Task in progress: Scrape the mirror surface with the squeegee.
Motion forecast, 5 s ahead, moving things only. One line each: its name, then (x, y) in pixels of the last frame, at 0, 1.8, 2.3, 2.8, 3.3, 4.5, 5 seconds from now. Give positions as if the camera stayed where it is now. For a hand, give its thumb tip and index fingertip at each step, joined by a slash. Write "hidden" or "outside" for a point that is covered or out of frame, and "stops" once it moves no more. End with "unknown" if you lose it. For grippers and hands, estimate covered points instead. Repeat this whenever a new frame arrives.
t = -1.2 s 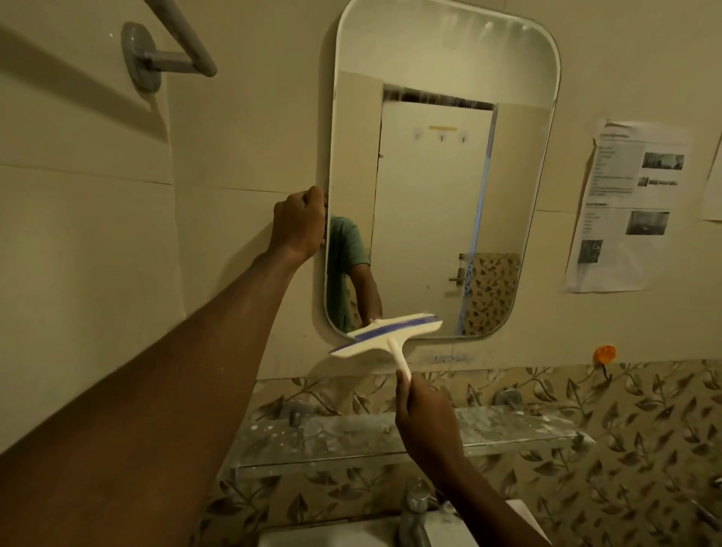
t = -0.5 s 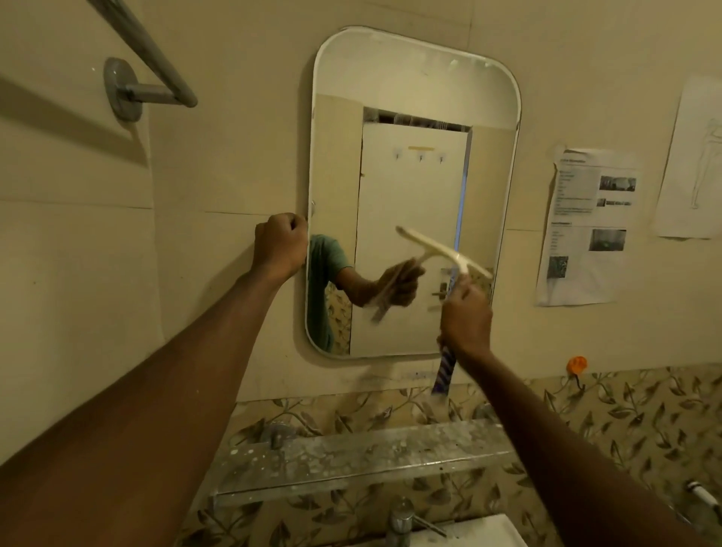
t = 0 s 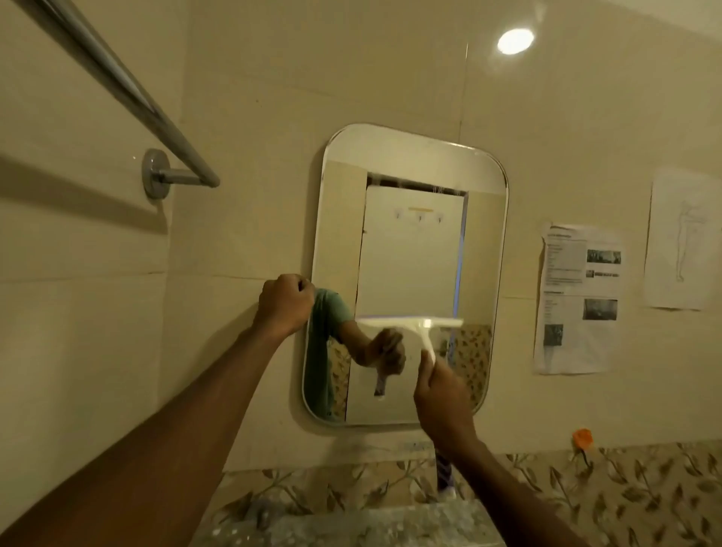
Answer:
white squeegee with blue striped handle: (426, 339) (456, 177) (466, 175) (504, 155) (509, 218) (433, 196) (458, 161)
left hand: (306, 277)/(309, 299) (300, 189)/(314, 212) (299, 190)/(311, 212) (299, 190)/(311, 218) (301, 193)/(312, 219) unknown
right hand: (422, 354)/(414, 380) (465, 184)/(475, 211) (495, 177)/(490, 201) (511, 147)/(511, 184) (512, 218)/(508, 250) (430, 194)/(416, 213) (456, 161)/(441, 186)

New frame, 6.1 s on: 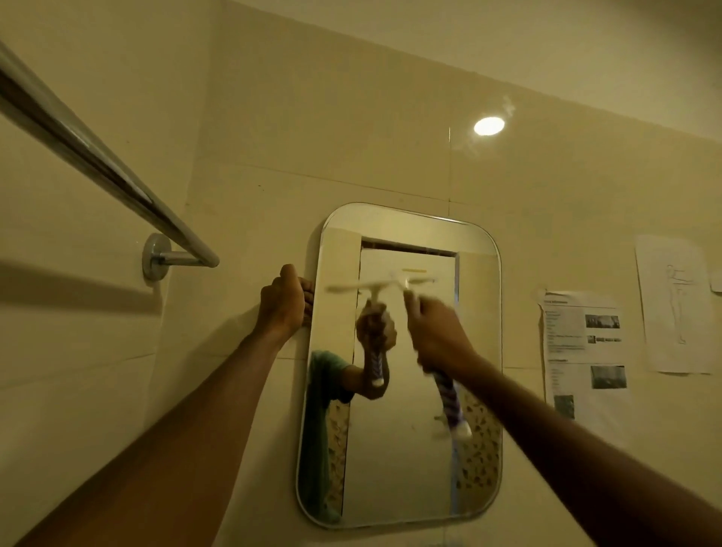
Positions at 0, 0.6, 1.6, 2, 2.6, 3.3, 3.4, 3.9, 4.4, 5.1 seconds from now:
white squeegee with blue striped handle: (405, 288) (401, 335) (474, 246) (479, 304) (496, 276) (490, 258) (490, 301) (467, 243) (448, 388) (412, 372)
right hand: (402, 295)/(401, 322) (398, 346)/(392, 371) (479, 254)/(471, 263) (478, 323)/(471, 339) (494, 286)/(486, 311) (487, 262)/(479, 289) (487, 316)/(480, 338) (467, 243)/(462, 276) (446, 403)/(440, 436) (406, 387)/(400, 413)

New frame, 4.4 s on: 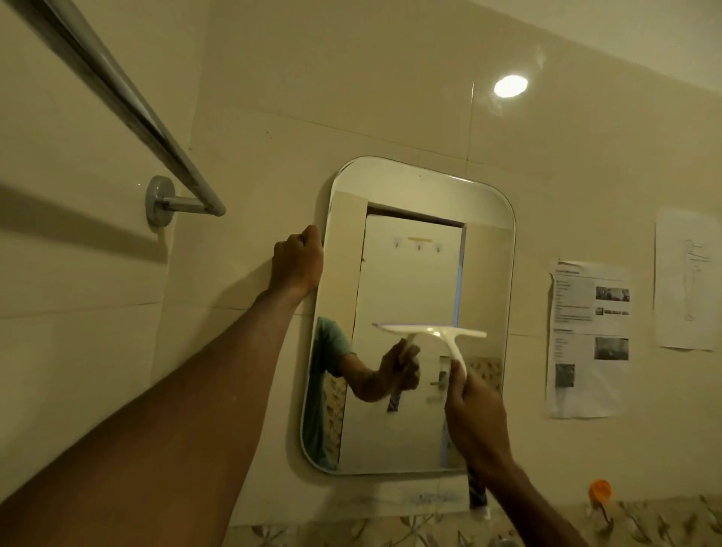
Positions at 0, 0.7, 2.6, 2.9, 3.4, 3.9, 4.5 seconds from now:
white squeegee with blue striped handle: (455, 350) (419, 333) (369, 384) (372, 445) (399, 427) (462, 332) (504, 316)
left hand: (306, 229)/(320, 255) (305, 228)/(323, 252) (292, 279)/(316, 303) (298, 281)/(317, 303) (299, 281)/(314, 304) (296, 280)/(312, 302) (300, 285)/(318, 306)
right hand: (451, 364)/(443, 395) (413, 347)/(405, 371) (355, 415)/(347, 430) (365, 474)/(362, 500) (393, 458)/(380, 472) (463, 350)/(451, 375) (507, 329)/(496, 353)

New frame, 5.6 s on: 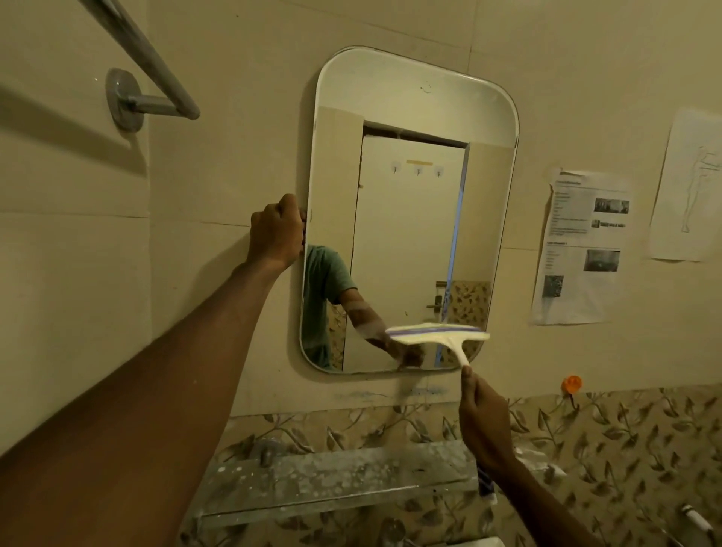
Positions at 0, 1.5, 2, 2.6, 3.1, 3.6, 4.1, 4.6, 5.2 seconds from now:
white squeegee with blue striped handle: (459, 352) (405, 325) (397, 311) (407, 237) (395, 290) (380, 342) (419, 321) (390, 316) (360, 373)
left hand: (285, 195)/(306, 216) (291, 199)/(308, 224) (291, 199)/(308, 228) (286, 198)/(306, 220) (285, 198)/(308, 224) (287, 208)/(306, 230) (289, 253)/(302, 277) stops
right hand: (466, 370)/(457, 397) (404, 345)/(391, 374) (396, 332)/(382, 360) (406, 249)/(391, 272) (395, 310)/(379, 338) (379, 361)/(369, 385) (418, 338)/(403, 364) (388, 333)/(374, 359) (362, 397)/(359, 419)

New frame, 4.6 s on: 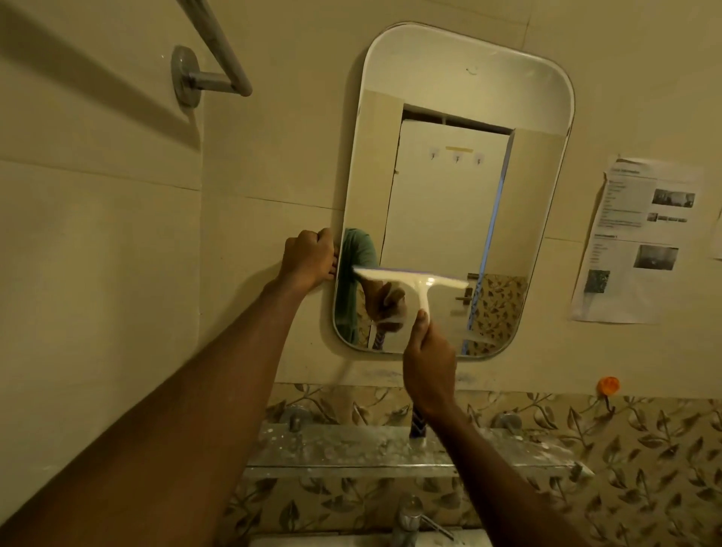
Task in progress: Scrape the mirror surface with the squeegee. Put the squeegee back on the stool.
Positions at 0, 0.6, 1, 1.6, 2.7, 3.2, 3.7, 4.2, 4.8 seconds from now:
white squeegee with blue striped handle: (423, 298) (390, 351) (355, 333) (369, 346) (526, 392) (626, 445) outside outside outside
left hand: (324, 230)/(336, 253) (325, 231)/(337, 253) (323, 233)/(336, 253) (326, 245)/(343, 264) (353, 274)/(351, 266) (547, 397)/(541, 377) outside outside outside
right hand: (420, 315)/(404, 339) (390, 374)/(386, 395) (364, 345)/(375, 357) (394, 340)/(408, 370) (554, 403)/(560, 411) (648, 465)/(645, 511) outside outside outside

